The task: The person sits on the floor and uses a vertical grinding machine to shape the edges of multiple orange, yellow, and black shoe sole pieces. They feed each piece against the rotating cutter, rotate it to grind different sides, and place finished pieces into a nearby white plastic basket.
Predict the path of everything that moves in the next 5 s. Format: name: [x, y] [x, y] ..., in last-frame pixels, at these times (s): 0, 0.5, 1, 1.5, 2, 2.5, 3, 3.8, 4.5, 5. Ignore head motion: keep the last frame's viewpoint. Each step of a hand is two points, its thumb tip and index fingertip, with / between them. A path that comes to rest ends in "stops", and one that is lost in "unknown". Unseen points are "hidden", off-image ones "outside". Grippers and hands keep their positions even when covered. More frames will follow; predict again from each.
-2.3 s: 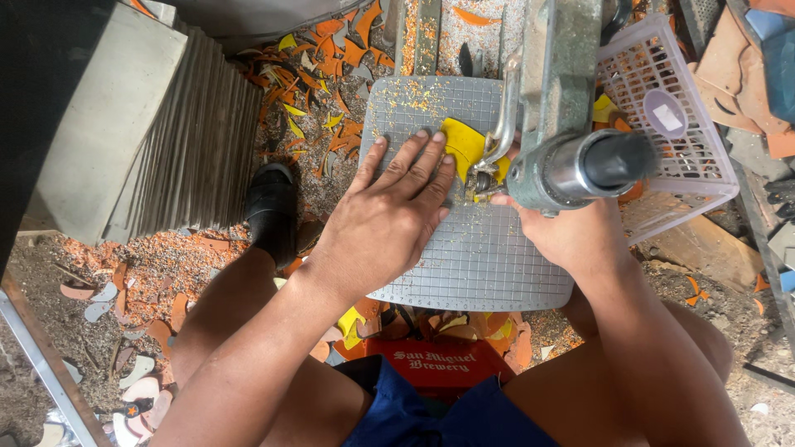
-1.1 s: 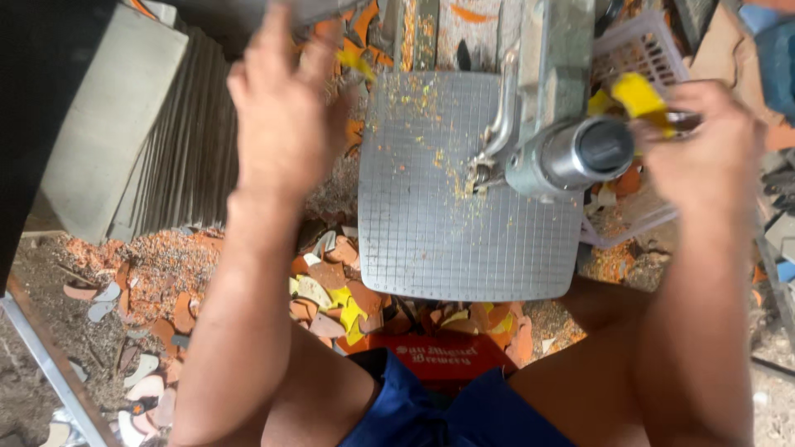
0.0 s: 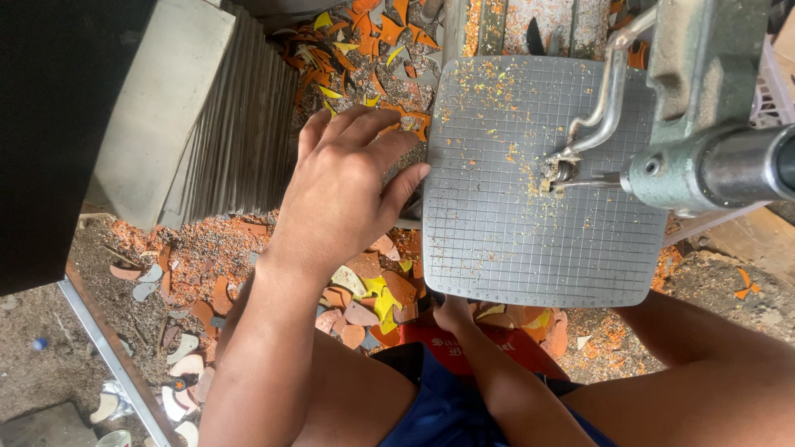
black sole piece: hidden [462, 308] [553, 292] [557, 246] [546, 231] stops
left hand: [421, 173]/[409, 140] [429, 177]/[416, 144] [464, 185]/[463, 156] [517, 281]/[531, 243] [497, 245]/[516, 223] [479, 236]/[509, 217] [475, 237]/[508, 216] [481, 233]/[513, 217] [483, 231]/[515, 217] [490, 236]/[508, 221]
right hand: [432, 304]/[443, 278] [470, 293]/[470, 277] [576, 293]/[575, 249] [580, 276]/[581, 231] [559, 267]/[563, 228] [516, 271]/[556, 232] [513, 270]/[554, 231] [516, 269]/[557, 232] [527, 268]/[557, 233] [535, 272]/[564, 244]

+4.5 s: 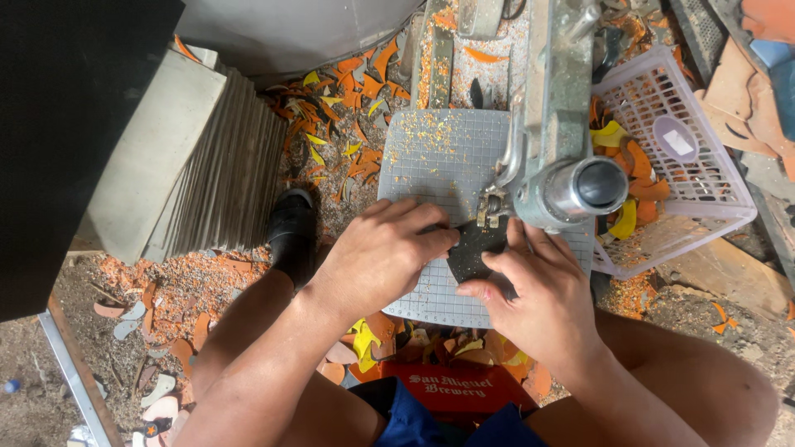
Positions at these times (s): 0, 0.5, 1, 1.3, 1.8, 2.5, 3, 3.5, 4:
black sole piece: [477, 250] [478, 252] [480, 253] [481, 248] [484, 238] [487, 222] [484, 216] [481, 208] [478, 199]
left hand: [423, 256]/[450, 243] [431, 260]/[447, 247] [441, 265]/[445, 253] [441, 264]/[443, 254] [435, 260]/[450, 249] [456, 255]/[445, 243] [441, 262]/[448, 250] [448, 254]/[450, 248] [450, 250]/[450, 246]
right hand: [469, 290]/[491, 257] [478, 294]/[500, 267] [478, 287]/[499, 268] [496, 279]/[501, 265] [505, 268]/[513, 257] [501, 275]/[513, 239] [508, 257]/[506, 242] [516, 246]/[509, 228] [513, 239]/[508, 213]

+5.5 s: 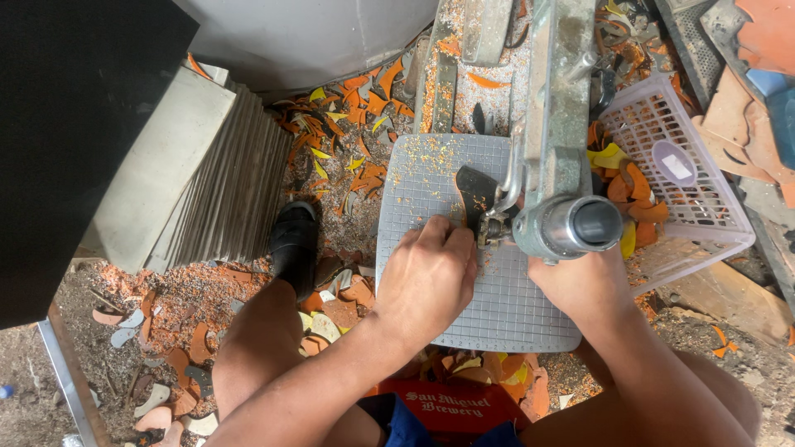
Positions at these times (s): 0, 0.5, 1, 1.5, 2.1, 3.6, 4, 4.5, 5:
black sole piece: [479, 195] [511, 155] hidden hidden hidden hidden hidden hidden hidden
thin black offcut: [473, 223] [394, 123] hidden hidden hidden hidden hidden hidden hidden
orange sole piece: hidden hidden hidden hidden hidden hidden hidden [429, 355] [483, 393]
left hand: [465, 252]/[460, 249] [371, 145]/[376, 138] [395, 169]/[380, 157] [392, 190]/[378, 175] [399, 200]/[385, 185] [398, 205]/[383, 188] [398, 211]/[383, 198] [404, 217]/[388, 202] [405, 212]/[395, 196]
right hand: [522, 238]/[525, 216] [532, 210]/[546, 187] [631, 230]/[663, 215] [400, 335]/[408, 321] [452, 388]/[441, 368] [396, 338]/[403, 334] [391, 336]/[393, 335] [443, 342]/[445, 331] [522, 384]/[507, 355]

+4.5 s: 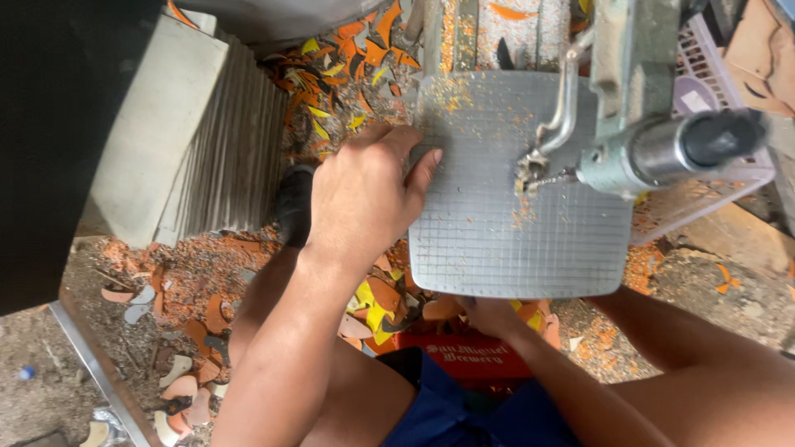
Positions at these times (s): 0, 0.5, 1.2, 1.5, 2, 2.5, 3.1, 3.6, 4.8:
orange sole piece: [443, 308] [516, 334] [523, 255] [522, 245] [522, 222] [522, 220] [522, 218] [524, 217] [534, 208]
left hand: [433, 157]/[414, 142] [432, 152]/[420, 135] [461, 222]/[455, 208] [516, 300]/[500, 247] [503, 273]/[497, 216] [506, 272]/[495, 216] [504, 267]/[494, 214] [509, 271]/[497, 217] [551, 243]/[516, 205]
right hand: [456, 295]/[458, 284] [557, 322]/[538, 296] [550, 292]/[554, 245] [529, 284]/[535, 240] [520, 260]/[537, 219] [519, 257]/[537, 215] [521, 250]/[533, 213] [524, 242]/[537, 211] [550, 221]/[551, 189]

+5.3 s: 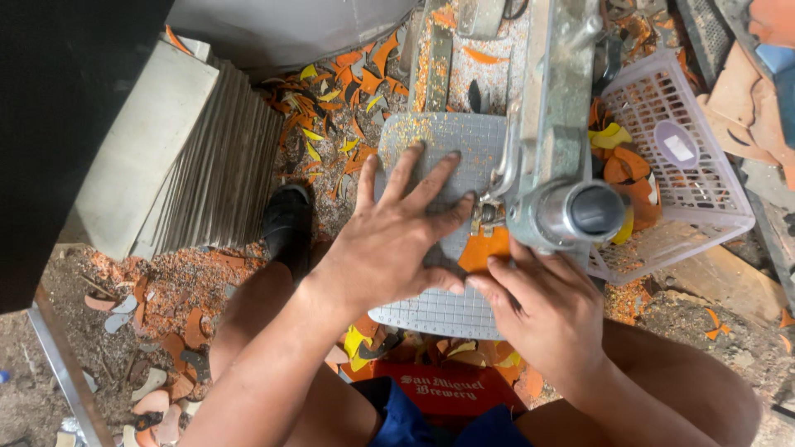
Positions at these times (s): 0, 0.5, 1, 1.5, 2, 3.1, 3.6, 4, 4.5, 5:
orange sole piece: [484, 247] [486, 229] [489, 221] [488, 211] [487, 200] [481, 183] [483, 182] [482, 181] [478, 135] hidden
left hand: [455, 295]/[466, 203] [461, 300]/[476, 186] [468, 295]/[472, 183] [470, 295]/[468, 182] [474, 289]/[459, 181] [473, 279]/[451, 177] [473, 277]/[449, 174] [471, 276]/[448, 173] [468, 255]/[444, 148] [454, 203]/[453, 186]
right hand: [480, 281]/[496, 259] [485, 274]/[496, 252] [507, 261]/[504, 245] [510, 250]/[511, 236] [505, 242]/[518, 228] [508, 227]/[529, 211] [518, 222]/[534, 192] [519, 220]/[531, 191] [520, 172]/[528, 144] [568, 147]/[597, 122]

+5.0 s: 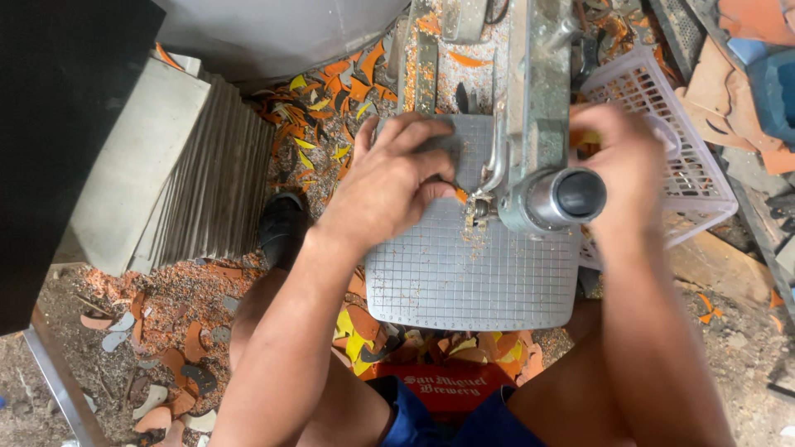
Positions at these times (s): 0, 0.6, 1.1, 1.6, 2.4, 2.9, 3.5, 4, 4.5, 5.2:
orange sole piece: hidden hidden hidden hidden [510, 303] [508, 297] [513, 275] [485, 261] [481, 257] [483, 250]
left hand: [448, 198]/[446, 182] [443, 189]/[432, 175] [319, 144]/[297, 117] [342, 169]/[330, 147] [384, 200]/[376, 179] [382, 201]/[372, 181] [419, 243]/[411, 229] [461, 305]/[448, 283] [458, 297]/[448, 273] [466, 292]/[453, 274]
right hand: [553, 142]/[579, 116] [503, 249]/[512, 230] [400, 281]/[402, 262] [432, 359]/[428, 353] [547, 317]/[544, 281] [497, 335]/[508, 255] [539, 306]/[556, 271] [506, 284]/[497, 261] [505, 277]/[496, 256] [506, 264]/[496, 250]

